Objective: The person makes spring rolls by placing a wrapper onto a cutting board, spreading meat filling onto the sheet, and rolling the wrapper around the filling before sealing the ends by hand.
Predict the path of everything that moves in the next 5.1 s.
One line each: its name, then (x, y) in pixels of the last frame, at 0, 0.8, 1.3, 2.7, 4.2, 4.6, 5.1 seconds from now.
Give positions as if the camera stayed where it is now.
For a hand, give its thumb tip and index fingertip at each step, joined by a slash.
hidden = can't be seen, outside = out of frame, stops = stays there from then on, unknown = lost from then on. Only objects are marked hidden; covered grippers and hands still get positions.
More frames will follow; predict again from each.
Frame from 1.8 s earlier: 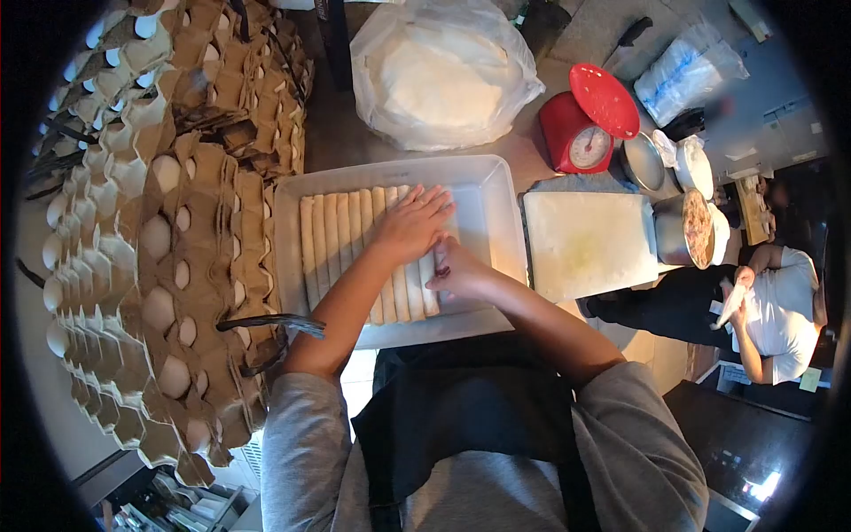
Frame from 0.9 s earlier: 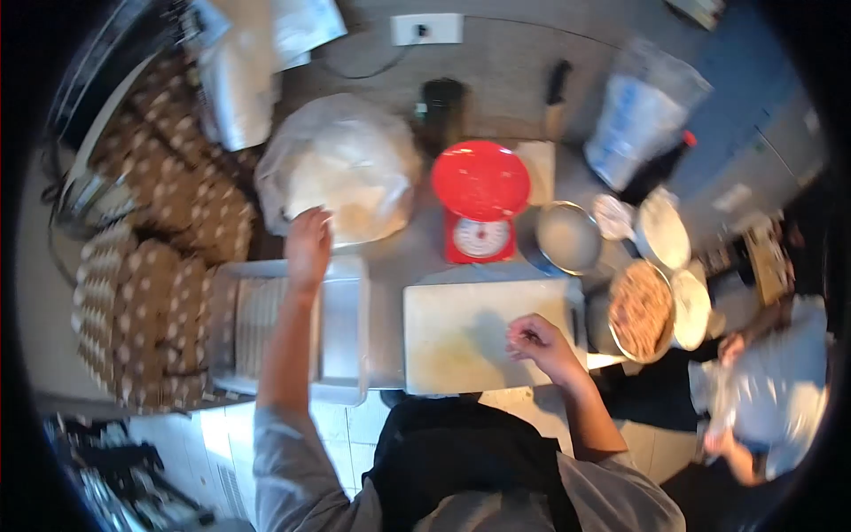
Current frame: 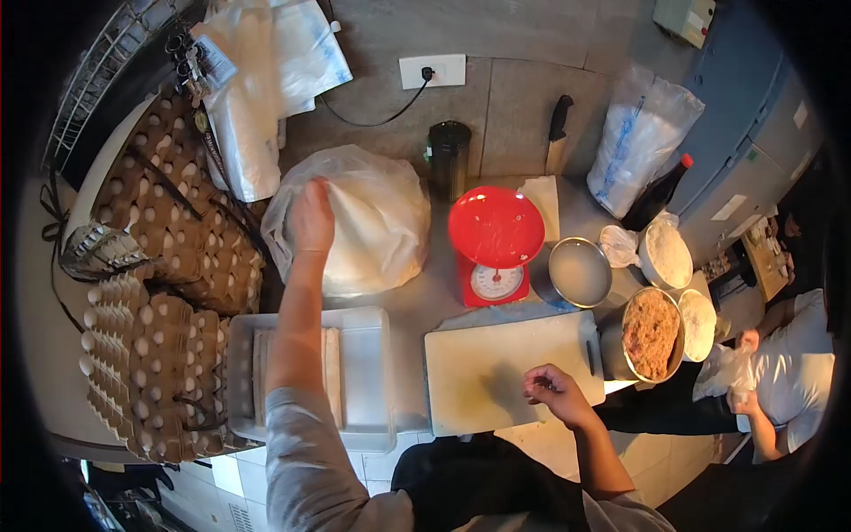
thin spring roll wrapper: (348, 233) (519, 346) (514, 364) (521, 363) (603, 363) (512, 374) (510, 371)
left hand: (325, 187)/(323, 181) (461, 306)/(466, 304) (469, 386)/(453, 368) (474, 377)/(466, 366) (323, 198)/(289, 178) (450, 345)/(463, 341) (489, 354)/(486, 332)
right hand: (527, 387)/(528, 380) (554, 364)/(570, 311) (540, 362)/(544, 343) (482, 401)/(493, 379) (642, 323)/(642, 321) (572, 333)/(572, 335) (545, 377)/(561, 352)

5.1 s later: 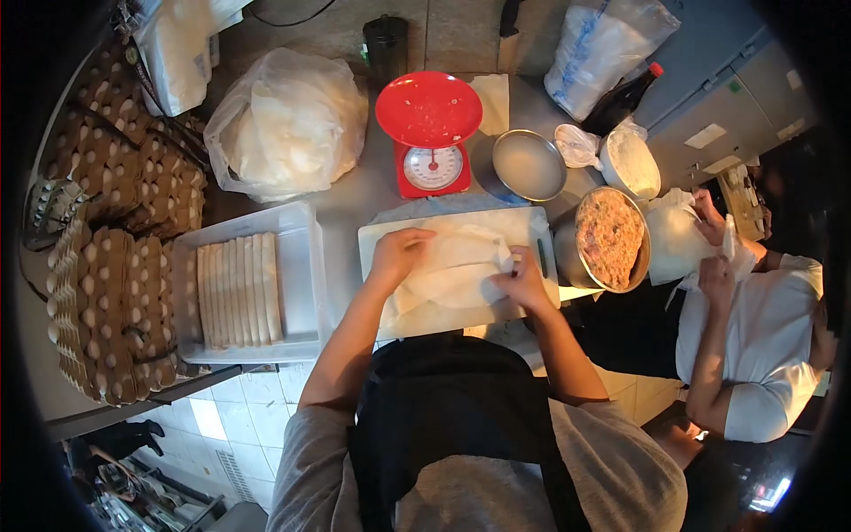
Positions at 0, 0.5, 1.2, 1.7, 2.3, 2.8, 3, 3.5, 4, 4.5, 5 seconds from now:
thin spring roll wrapper: (455, 270) (436, 273) (455, 268) (444, 270) stops
portion of meat filling: hidden hidden hidden hidden hidden (607, 242) (610, 247) (642, 199) (423, 93) (429, 106) (433, 106)
left hand: (425, 247)/(422, 224) (388, 289)/(360, 258) (405, 254)/(401, 230) (398, 305)/(375, 266) (508, 278)/(511, 254) (579, 253)/(564, 230) (578, 255)/(564, 229) (488, 280)/(464, 247) (411, 337)/(380, 317) (410, 347)/(390, 329) (421, 323)/(411, 304)
right hand: (493, 277)/(510, 250) (488, 258)/(500, 234) (516, 267)/(515, 257) (508, 261)/(510, 237) (636, 237)/(645, 223) (604, 255)/(606, 227) (605, 263)/(604, 240) (640, 204)/(641, 186) (422, 87)/(419, 69) (439, 88)/(432, 81) (525, 84)/(514, 86)

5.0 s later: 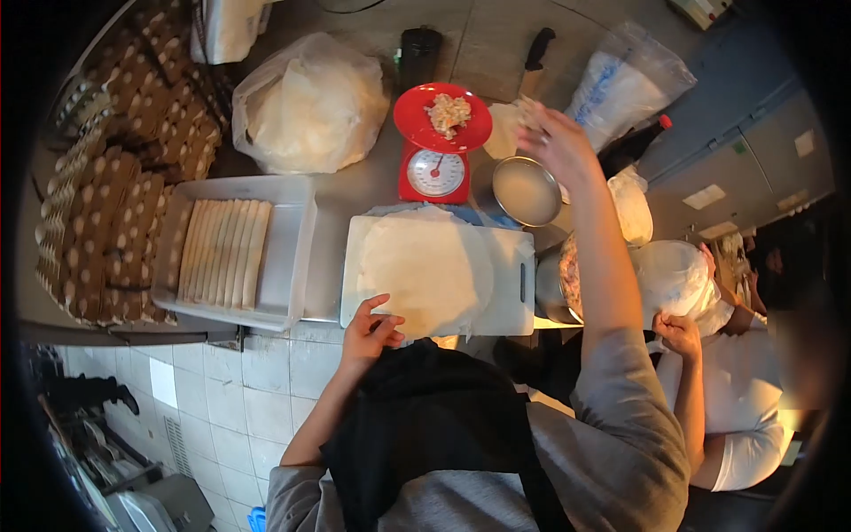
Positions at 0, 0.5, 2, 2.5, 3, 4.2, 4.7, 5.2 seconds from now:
portion of meat filling: (448, 114) (448, 114) (424, 270) (439, 270) (436, 270) (429, 271) (441, 275) (428, 275)
left hand: (392, 317)/(386, 298) (415, 296)/(415, 278) (415, 284)/(421, 266) (427, 291)/(437, 254) (408, 282)/(423, 260) (418, 287)/(428, 261) (433, 287)/(443, 266) (397, 284)/(405, 267)
right hand: (535, 107)/(525, 109) (596, 234)/(596, 224) (435, 286)/(431, 276) (586, 276)/(593, 264) (578, 283)/(584, 276) (438, 286)/(431, 279) (448, 287)/(449, 264) (462, 291)/(463, 266)

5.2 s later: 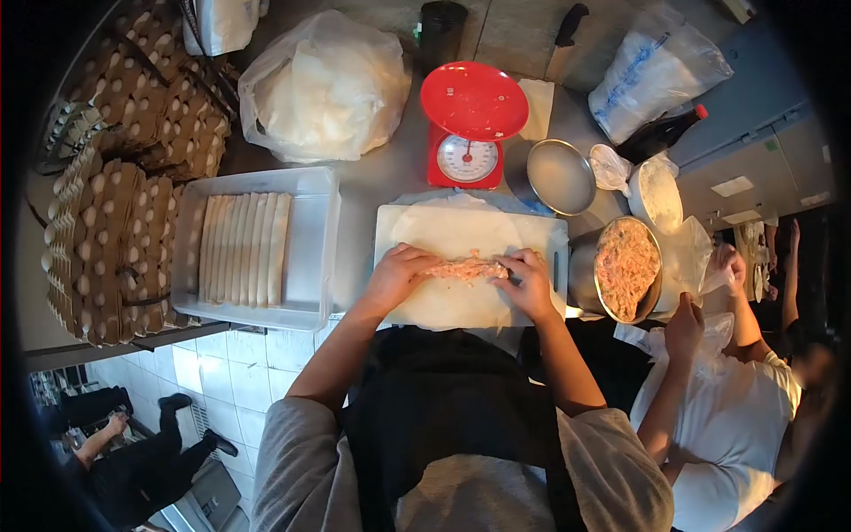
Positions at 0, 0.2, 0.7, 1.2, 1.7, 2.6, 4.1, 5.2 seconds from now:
portion of meat filling: (463, 269) (458, 269) (420, 274) (467, 267) (468, 266) (481, 268) (479, 270) (473, 275)
left hand: (430, 277)/(438, 259) (423, 275)/(431, 256) (418, 272)/(423, 259) (460, 284)/(465, 253) (485, 280)/(497, 258) (446, 276)/(453, 256) (510, 282)/(517, 264) (418, 285)/(416, 247)
right hand: (497, 283)/(498, 258) (491, 286)/(496, 253) (451, 275)/(446, 269) (481, 274)/(480, 266) (507, 282)/(509, 266) (524, 281)/(525, 264) (522, 284)/(526, 265) (509, 310)/(506, 304)

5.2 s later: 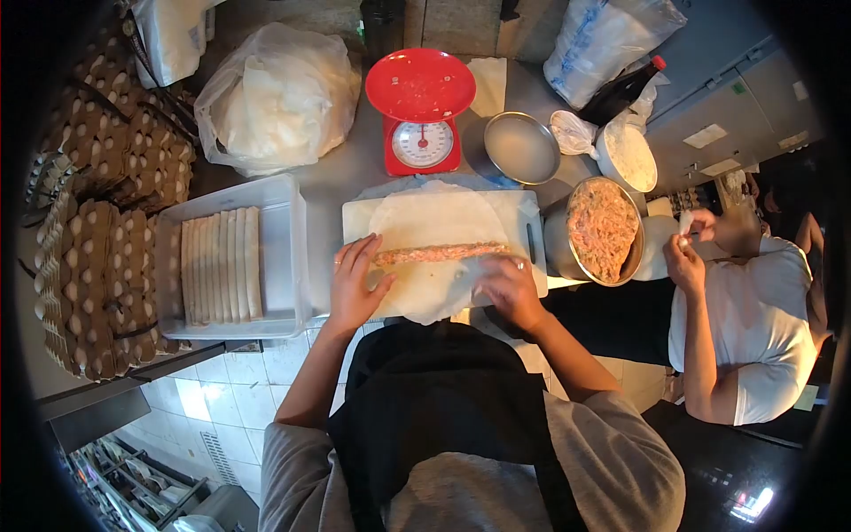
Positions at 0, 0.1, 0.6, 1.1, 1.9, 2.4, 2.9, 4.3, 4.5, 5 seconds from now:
thin spring roll wrapper: (436, 250) (434, 240) (433, 225) (435, 230) (440, 235) (443, 234) (447, 242) (440, 248) stops
left hand: (389, 275)/(379, 238) (396, 282)/(391, 255) (432, 266)/(437, 242) (435, 272)/(439, 251) (398, 255)/(389, 236) (393, 221)/(396, 213) (441, 235)/(445, 219) (437, 214)/(445, 214) (435, 209)/(445, 213) (442, 247)/(450, 216)
right hand: (486, 288)/(481, 282) (483, 250)/(484, 245) (476, 232)/(473, 217) (453, 266)/(448, 253) (407, 276)/(401, 256) (397, 278)/(395, 261) (474, 269)/(466, 250) (436, 281)/(435, 261) (425, 282)/(424, 262) (460, 276)/(458, 256)

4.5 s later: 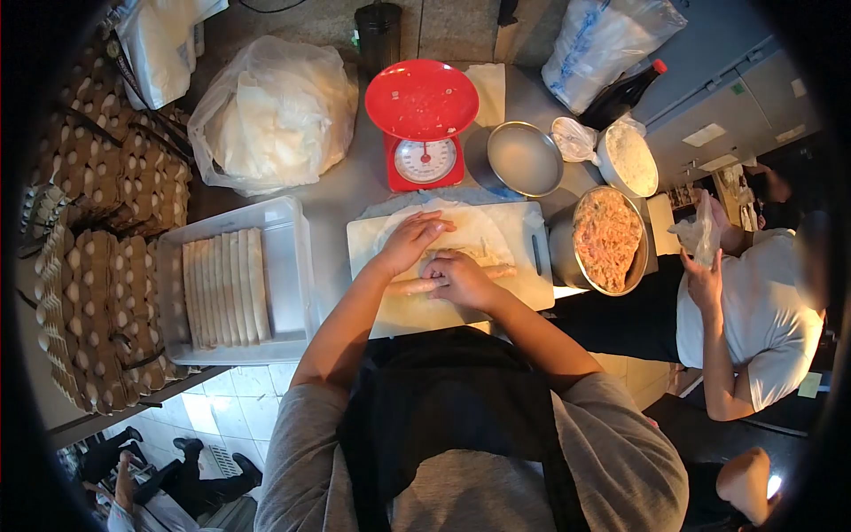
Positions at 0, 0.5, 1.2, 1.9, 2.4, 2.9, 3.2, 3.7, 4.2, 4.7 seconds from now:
thin spring roll wrapper: (445, 262) (450, 265) (450, 265) (446, 245) (440, 225) (446, 264) (449, 271) (453, 272) (438, 278) (440, 279)
left hand: (441, 227)/(450, 229) (449, 264)/(456, 233) (423, 298)/(426, 277) (435, 269)/(427, 226) (425, 255)/(429, 225) (427, 279)/(433, 263) (418, 282)/(427, 266) (431, 293)/(436, 267) (416, 296)/(419, 272) (412, 298)/(411, 273)
right hand: (434, 300)/(431, 280) (468, 291)/(465, 272) (494, 286)/(491, 265) (457, 263)/(456, 219) (461, 259)/(451, 223) (472, 272)/(464, 258) (479, 272)/(478, 261) (501, 197)/(514, 171) (439, 283)/(441, 251) (419, 302)/(418, 266)

